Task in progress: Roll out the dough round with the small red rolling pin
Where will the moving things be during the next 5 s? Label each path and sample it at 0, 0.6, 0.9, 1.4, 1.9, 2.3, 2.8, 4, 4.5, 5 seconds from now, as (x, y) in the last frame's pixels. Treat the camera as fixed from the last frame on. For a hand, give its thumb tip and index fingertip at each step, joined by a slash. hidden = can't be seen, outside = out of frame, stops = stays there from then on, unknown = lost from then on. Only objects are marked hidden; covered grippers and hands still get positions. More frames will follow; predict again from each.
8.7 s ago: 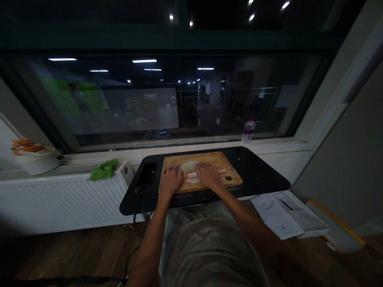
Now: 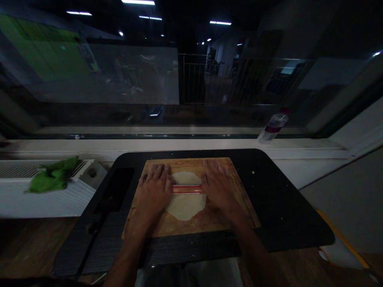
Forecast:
small rolling pin with red label: (187, 189) (188, 211) (187, 199) (187, 205) (188, 212) (186, 196) (186, 196) (186, 193) (187, 199) (188, 201)
left hand: (167, 178)/(168, 168) (165, 208)/(167, 192) (167, 188)/(168, 176) (165, 201)/(168, 186) (165, 207)/(169, 189) (167, 192)/(167, 179) (166, 193)/(167, 181) (178, 210)/(171, 182) (168, 186)/(170, 174) (165, 196)/(164, 178)
right hand: (204, 173)/(204, 161) (209, 202)/(211, 185) (205, 182)/(206, 169) (208, 194)/(207, 179) (209, 204)/(209, 187) (201, 177)/(203, 166) (202, 178)/(202, 166) (201, 178)/(201, 169) (204, 192)/(203, 179) (206, 193)/(207, 178)

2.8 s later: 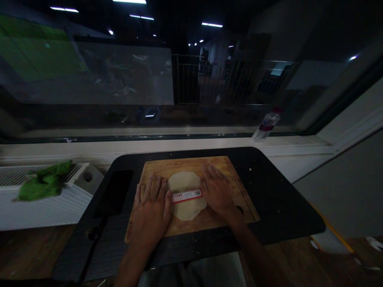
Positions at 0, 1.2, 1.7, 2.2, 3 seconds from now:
small rolling pin with red label: (187, 195) (188, 192) (189, 198) (190, 200) (187, 183)
left hand: (168, 193)/(168, 181) (181, 209)/(172, 182) (170, 186)/(171, 175) (167, 196)/(165, 179) (169, 171)/(164, 157)
right hand: (203, 177)/(202, 165) (202, 177)/(201, 168) (205, 190)/(203, 178) (208, 192)/(207, 177) (198, 167)/(200, 152)

